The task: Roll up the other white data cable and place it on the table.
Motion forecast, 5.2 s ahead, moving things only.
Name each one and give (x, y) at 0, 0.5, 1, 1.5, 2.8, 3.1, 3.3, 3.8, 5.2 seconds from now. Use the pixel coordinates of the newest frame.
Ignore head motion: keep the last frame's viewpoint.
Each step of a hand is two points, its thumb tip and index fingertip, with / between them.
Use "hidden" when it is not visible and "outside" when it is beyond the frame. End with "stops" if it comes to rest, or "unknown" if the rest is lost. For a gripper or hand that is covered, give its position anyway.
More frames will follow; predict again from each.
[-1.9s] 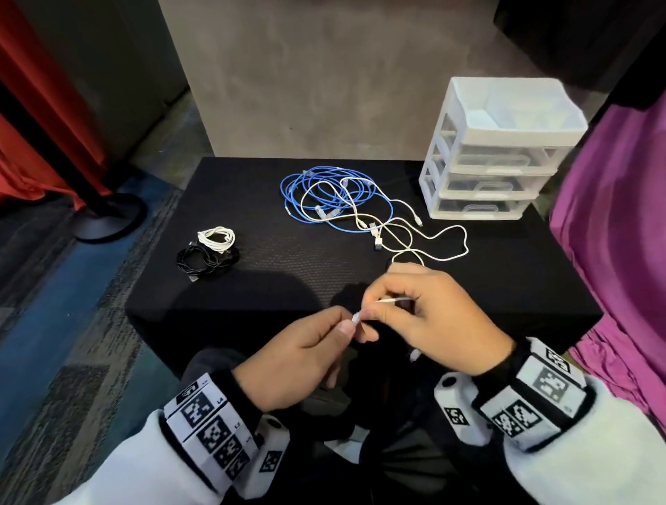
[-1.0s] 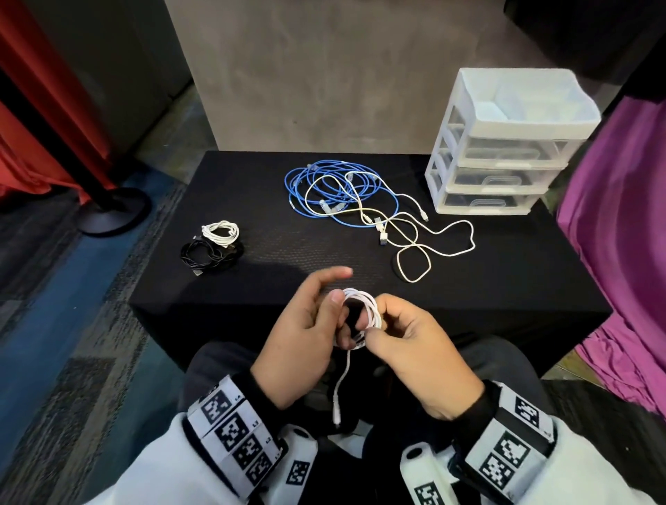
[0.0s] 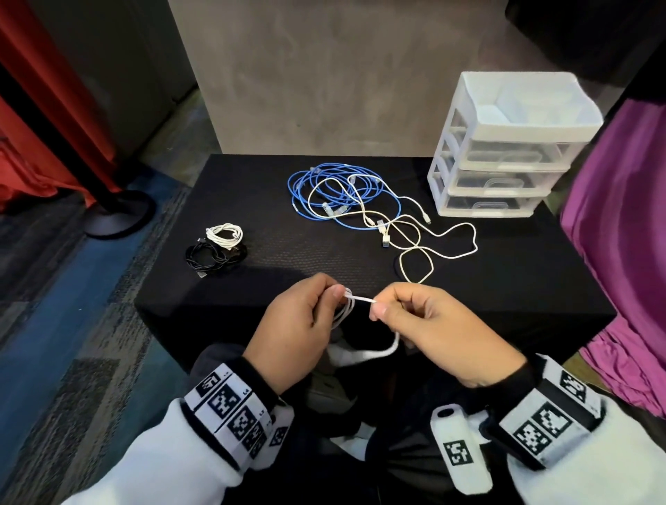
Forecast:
white data cable: (349, 309) (348, 297) (366, 290) (356, 287) (375, 296) (362, 293) (362, 294) (374, 315) (375, 320)
left hand: (337, 289)/(339, 304) (323, 265)/(342, 282) (347, 263)/(358, 266) (335, 265)/(348, 267) (359, 283)/(364, 279) (340, 274)/(351, 280) (343, 271)/(354, 282) (363, 285)/(369, 287) (361, 297)/(362, 293)
right hand: (375, 307)/(375, 323) (367, 301)/(355, 296) (381, 297)/(372, 283) (378, 314)/(374, 301) (374, 312)/(363, 300) (365, 303)/(355, 304) (367, 304)/(357, 303) (372, 304)/(368, 294) (379, 300)/(378, 301)

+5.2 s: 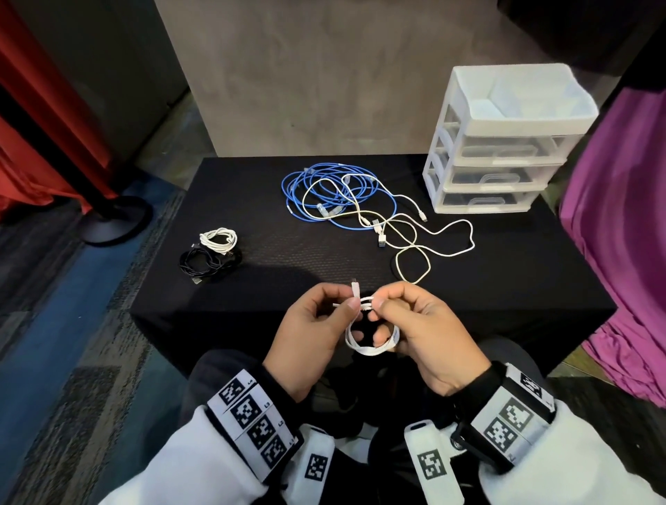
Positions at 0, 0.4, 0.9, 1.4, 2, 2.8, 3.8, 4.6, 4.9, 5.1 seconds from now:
white data cable: (371, 324) (369, 317) (361, 326) (356, 323) (355, 331) (363, 334) (354, 319) stops
left hand: (356, 301)/(358, 296) (336, 287)/(344, 292) (348, 298)/(353, 290) (349, 301)/(354, 295) (345, 312)/(359, 316) (352, 316)/(363, 324) (347, 306)/(352, 308) (335, 301)/(344, 295) (340, 304)/(339, 295) (343, 308)/(344, 295)
right hand: (375, 303)/(374, 304) (382, 305)/(381, 307) (371, 303)/(369, 308) (363, 304)/(372, 294) (362, 315)/(360, 297) (367, 317)/(364, 296) (354, 314)/(351, 300) (351, 302)/(348, 293) (349, 295)/(348, 295) (353, 295)/(348, 296)

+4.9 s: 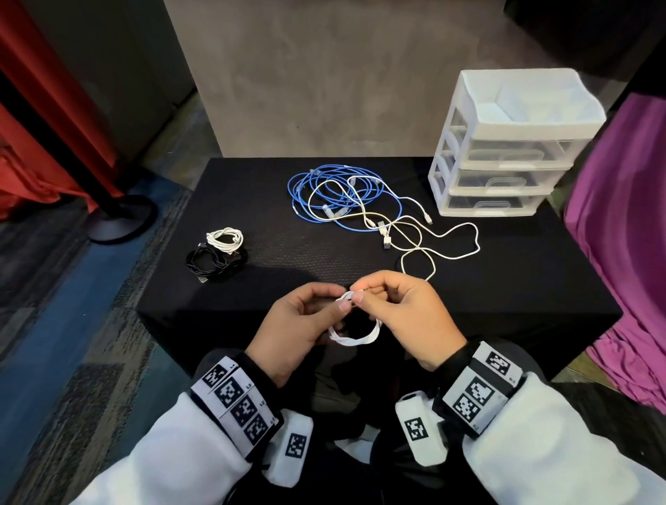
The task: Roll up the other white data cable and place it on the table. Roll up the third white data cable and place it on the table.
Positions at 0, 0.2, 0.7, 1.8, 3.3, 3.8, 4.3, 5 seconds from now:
white data cable: (355, 319) (356, 320) (253, 235) (240, 236) stops
off-white USB cable: (377, 219) (377, 219) (377, 219) (350, 253) (293, 258) (245, 278) (245, 278) (295, 305)
thin white USB cable: (442, 235) (442, 235) (442, 235) (392, 270) (350, 293) (460, 199) (437, 211) (430, 195)
left hand: (346, 305)/(345, 295) (349, 309)/(350, 295) (249, 224)/(242, 229) (371, 333)/(382, 310) (286, 262)/(316, 289) (135, 249)/(167, 259) (139, 249)/(184, 258) (274, 277)/(275, 280)
right hand: (355, 296)/(354, 295) (358, 295)/(354, 297) (390, 285)/(392, 283) (379, 325)/(368, 326) (342, 303)/(340, 305) (529, 187)/(522, 186) (456, 227)/(451, 238) (447, 223)/(443, 221)

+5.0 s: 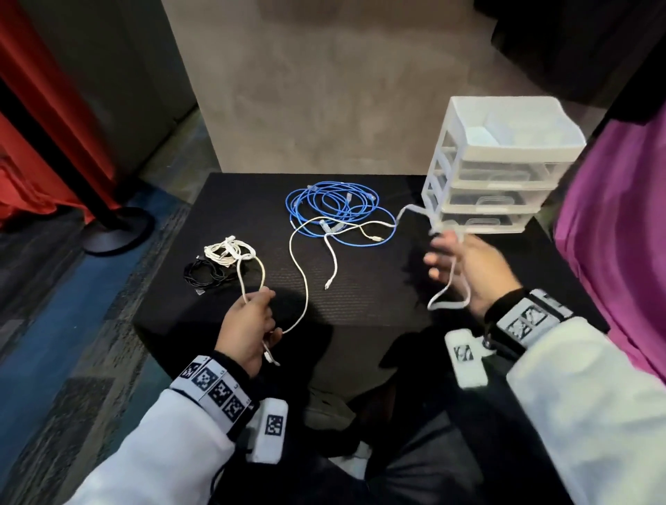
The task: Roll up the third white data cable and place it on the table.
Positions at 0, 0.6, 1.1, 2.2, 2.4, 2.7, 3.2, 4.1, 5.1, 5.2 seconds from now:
off-white USB cable: (291, 318) (303, 310) (302, 317) (302, 312) (308, 296) (295, 340) (364, 278) (346, 303) (367, 330) (363, 320)
thin white USB cable: (421, 213) (427, 253) stops
left hand: (270, 290)/(271, 293) (279, 271)/(288, 274) (292, 265)/(304, 275) (260, 271)/(266, 299) (176, 247)/(258, 263) (282, 275)/(299, 277) (313, 296)/(315, 320) (338, 286)/(347, 303) (362, 309)/(368, 317) (355, 304)/(361, 313)
right hand: (438, 240)/(434, 238) (405, 284)/(405, 269) (353, 278)/(352, 257) (388, 239)/(396, 280) (388, 300)/(394, 320) (381, 283)/(372, 269) (430, 250)/(415, 254) (365, 304)/(372, 324) (367, 292)/(369, 300) (369, 288)/(371, 297)

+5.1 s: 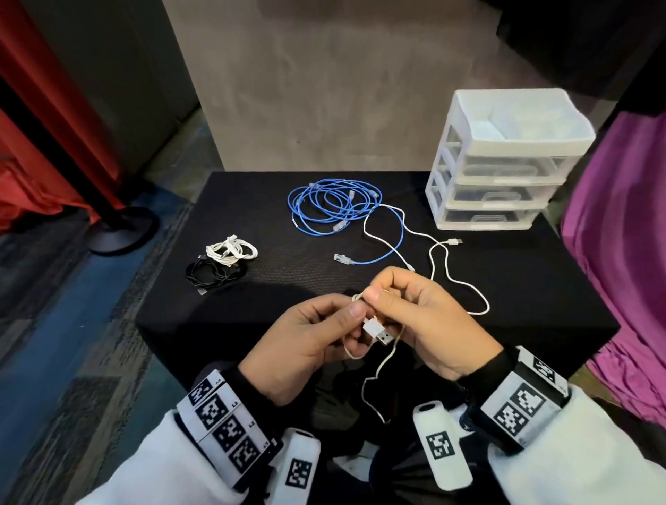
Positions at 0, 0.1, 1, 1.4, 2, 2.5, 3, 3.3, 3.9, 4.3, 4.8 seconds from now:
off-white USB cable: (369, 331) (365, 320) (356, 320) (327, 303) (351, 309) (325, 294) (355, 307) (348, 302) (312, 289) (357, 316) (353, 314)
left hand: (364, 310)/(370, 317) (357, 304)/(363, 313) (340, 290)/(359, 306) (303, 270)/(316, 283) (336, 300)/(360, 322) (303, 272)/(320, 285) (337, 306)/(360, 329) (330, 294)/(337, 326) (293, 258)/(307, 276) (345, 311)/(368, 336) (333, 287)/(350, 318)
right hand: (369, 292)/(371, 301) (371, 288)/(373, 297) (364, 292)/(358, 293) (349, 344)/(341, 362) (376, 291)/(383, 306) (356, 331)/(350, 350) (381, 293)/(379, 305) (385, 275)/(376, 285) (350, 387)/(341, 395) (371, 305)/(382, 313) (360, 315)/(347, 314)

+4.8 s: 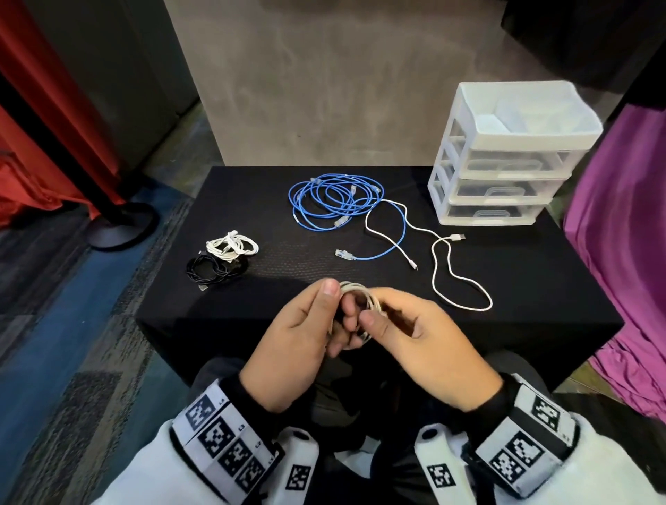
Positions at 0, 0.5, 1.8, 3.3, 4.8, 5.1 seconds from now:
off-white USB cable: (356, 310) (353, 316) (360, 323) (368, 301) (358, 323) (359, 326)
left hand: (335, 283)/(353, 314) (335, 285)/(346, 307) (357, 294)/(355, 315) (353, 287)/(363, 279) (367, 333)/(364, 322) (368, 334)/(364, 327)
right hand: (363, 311)/(350, 310) (360, 321)/(364, 309) (392, 307)/(413, 331) (376, 312)/(369, 276) (371, 320)/(379, 320) (375, 322)/(379, 320)

